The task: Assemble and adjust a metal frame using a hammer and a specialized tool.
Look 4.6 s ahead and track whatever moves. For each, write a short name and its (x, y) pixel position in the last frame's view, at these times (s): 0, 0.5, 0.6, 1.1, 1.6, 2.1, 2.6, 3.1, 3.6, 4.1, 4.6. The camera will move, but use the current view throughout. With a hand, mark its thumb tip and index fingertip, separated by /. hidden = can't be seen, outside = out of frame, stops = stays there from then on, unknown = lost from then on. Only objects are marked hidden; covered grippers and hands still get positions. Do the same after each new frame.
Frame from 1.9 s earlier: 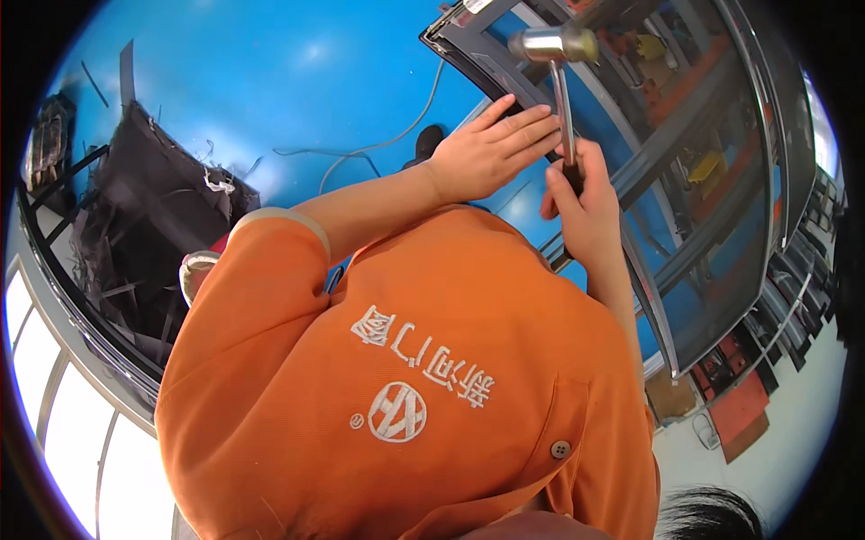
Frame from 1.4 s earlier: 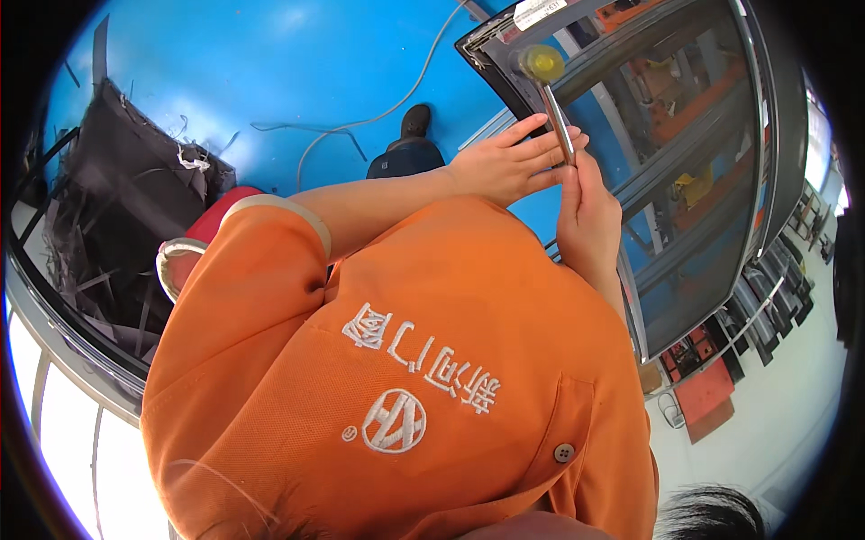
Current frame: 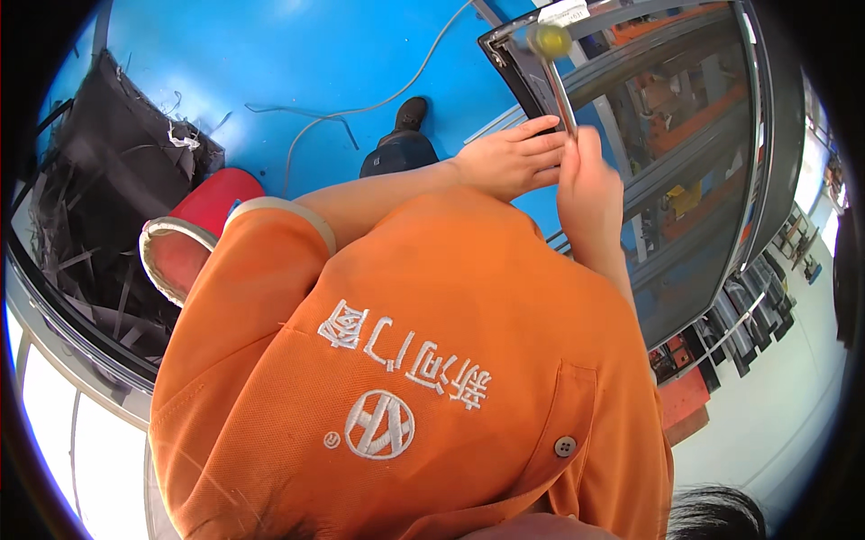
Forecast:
rubber mallet with steel handle: (553, 67) (563, 89) (552, 55) (565, 101) (553, 58) (576, 56) (604, 116) (593, 118) (587, 118) (587, 118) (594, 152)
left hand: (529, 172)/(567, 164) (538, 177)/(573, 167) (530, 176)/(565, 168) (541, 177)/(571, 166) (531, 173)/(561, 162) (535, 157)/(570, 146) (489, 69)/(523, 30) (488, 68)/(529, 41) (474, 66)/(522, 49) (497, 67)/(536, 36) (493, 71)/(527, 36)
right hand: (568, 156)/(573, 155) (574, 165)/(578, 165) (570, 142)/(573, 140) (575, 176)/(577, 175) (569, 142)/(574, 137) (585, 142)/(583, 140) (591, 190)/(580, 195) (582, 193)/(571, 197) (575, 193)/(568, 197) (573, 193)/(567, 195) (570, 221)/(570, 218)

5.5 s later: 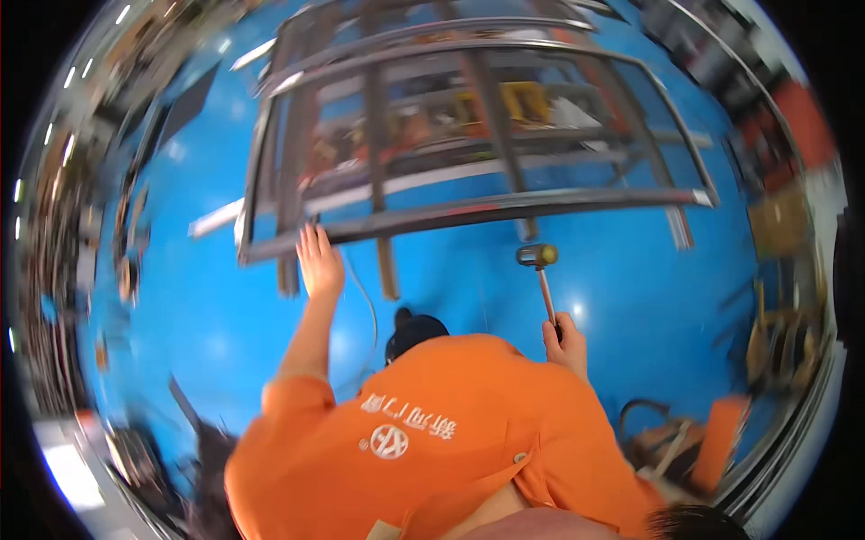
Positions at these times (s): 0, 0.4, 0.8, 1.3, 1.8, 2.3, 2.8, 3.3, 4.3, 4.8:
rubber mallet with steel handle: (517, 264) (601, 285) (665, 294) (720, 306) (727, 275) (723, 236) (714, 217) (710, 212) (664, 191) (612, 186)
left hand: (332, 250)/(318, 229) (537, 237)/(542, 201) (617, 229)/(633, 199) (679, 218)/(691, 198) (687, 207)/(697, 193) (684, 218)/(693, 203) (686, 220)/(694, 208) (691, 222)/(699, 213) (606, 219)/(612, 192) (438, 219)/(427, 200)

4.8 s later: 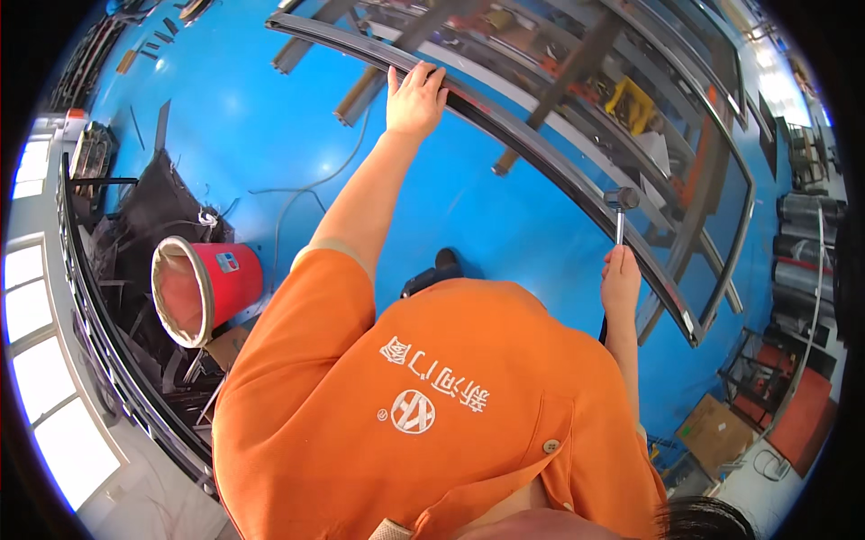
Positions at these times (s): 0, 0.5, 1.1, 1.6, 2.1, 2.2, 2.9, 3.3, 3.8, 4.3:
rubber mallet with steel handle: (620, 213) (511, 114) (404, 63) (331, 22) (322, 19) stops
left hand: (440, 93)/(444, 71) (417, 98)/(436, 75) (310, 60)/(318, 35) (319, 56)/(321, 31) (300, 46)/(287, 32) (296, 40)/(285, 27) (300, 30)/(303, 24) (305, 26)/(317, 30) (307, 31)/(320, 36) (302, 36)/(317, 51)
right hand: (617, 249)/(605, 263) (526, 147)/(528, 168) (423, 79)/(435, 94) (344, 35)/(347, 45) (328, 32)/(332, 42) (328, 33)/(332, 43) (328, 33)/(330, 45) stops

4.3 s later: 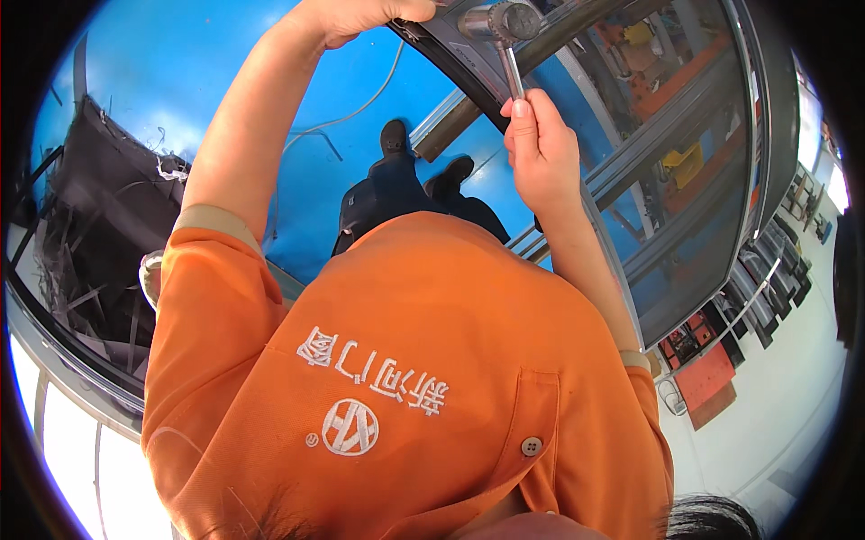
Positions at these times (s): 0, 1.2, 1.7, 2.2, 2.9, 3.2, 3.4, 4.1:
rubber mallet with steel handle: (504, 42) (507, 22) outside (488, 12) (490, 11) (571, 86) (562, 106) (540, 96)
left hand: (433, 27)/(435, 42) (500, 48)/(462, 20) (499, 47)/(469, 23) (500, 50)/(455, 33) (499, 57)/(450, 37) (440, 39)/(367, 6) (436, 42)/(437, 2) (426, 44)/(435, 2)
right hand: (516, 107)/(504, 119) (523, 93)/(521, 98) (551, 83)/(544, 86) (527, 83)/(529, 89) (525, 95)/(527, 107) (567, 152)/(548, 161) (556, 169)/(543, 182) (544, 165)/(529, 173)

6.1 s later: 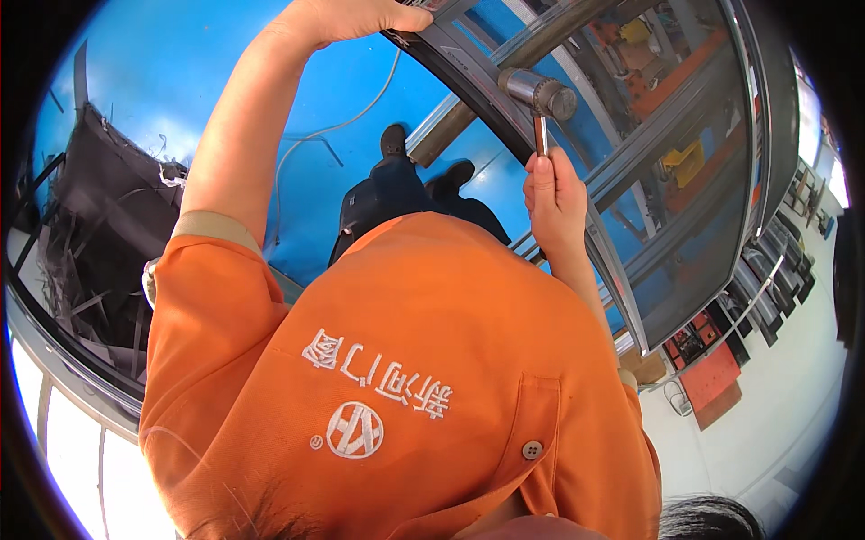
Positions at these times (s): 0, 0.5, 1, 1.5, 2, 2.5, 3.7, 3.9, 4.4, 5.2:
rubber mallet with steel handle: (538, 108) (540, 108) (507, 50) (507, 9) (521, 62) (513, 91) (510, 80) (473, 76) (490, 77) (491, 50)
left hand: (415, 18)/(402, 9) (418, 14)/(403, 11) outside/(422, 5) outside/(431, 7) outside/(437, 2) (434, 8)/(424, 15) (476, 17)/(466, 23) (473, 20)/(462, 16) (462, 27)/(453, 14) (444, 8)/(440, 23)
right hand: (535, 159)/(527, 173) (539, 157)/(528, 171) (526, 117)/(520, 134) (515, 85)/(522, 100) (531, 130)/(524, 143) (525, 156)/(521, 164) (468, 138)/(457, 145) (466, 134)/(460, 148) (471, 138)/(463, 157) (457, 110)/(452, 125)

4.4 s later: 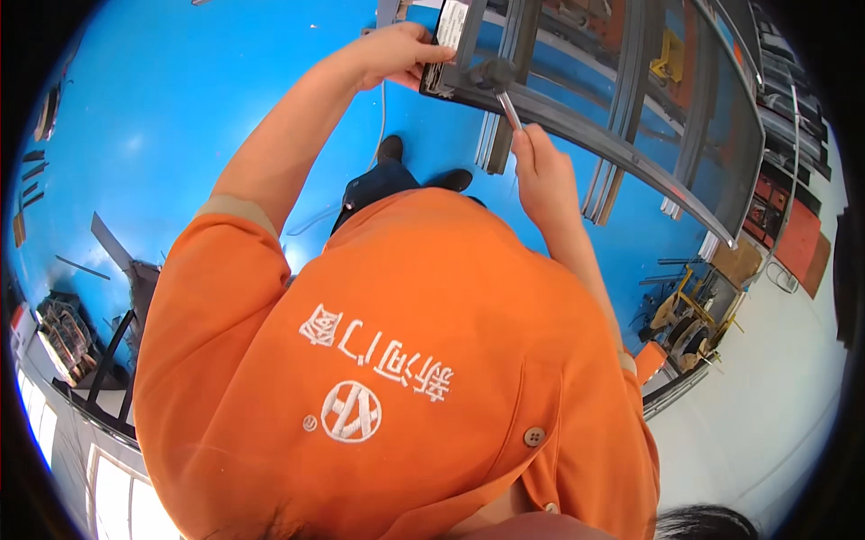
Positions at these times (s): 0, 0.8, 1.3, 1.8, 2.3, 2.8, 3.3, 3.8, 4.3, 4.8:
rubber mallet with steel handle: (500, 89) (491, 71) (480, 73) (501, 94) (506, 89) (487, 80) (523, 101) (514, 131) (506, 129) (493, 132)
left hand: (457, 61)/(438, 51) (436, 53)/(436, 64) (432, 54)/(437, 66) (455, 61)/(437, 61) (456, 62)/(439, 62) (453, 60)/(437, 62) (464, 69)/(436, 51) (452, 80)/(436, 52) (451, 79)/(436, 46) (438, 76)/(425, 49)
right hand: (514, 141)/(515, 158) (495, 126)/(496, 138) (501, 127)/(502, 139) (515, 143)/(511, 155) (507, 139)/(508, 150) (507, 131)/(509, 145) (524, 153)/(521, 169) (519, 174)/(514, 184) (513, 175)/(514, 183) (507, 180)/(510, 185)

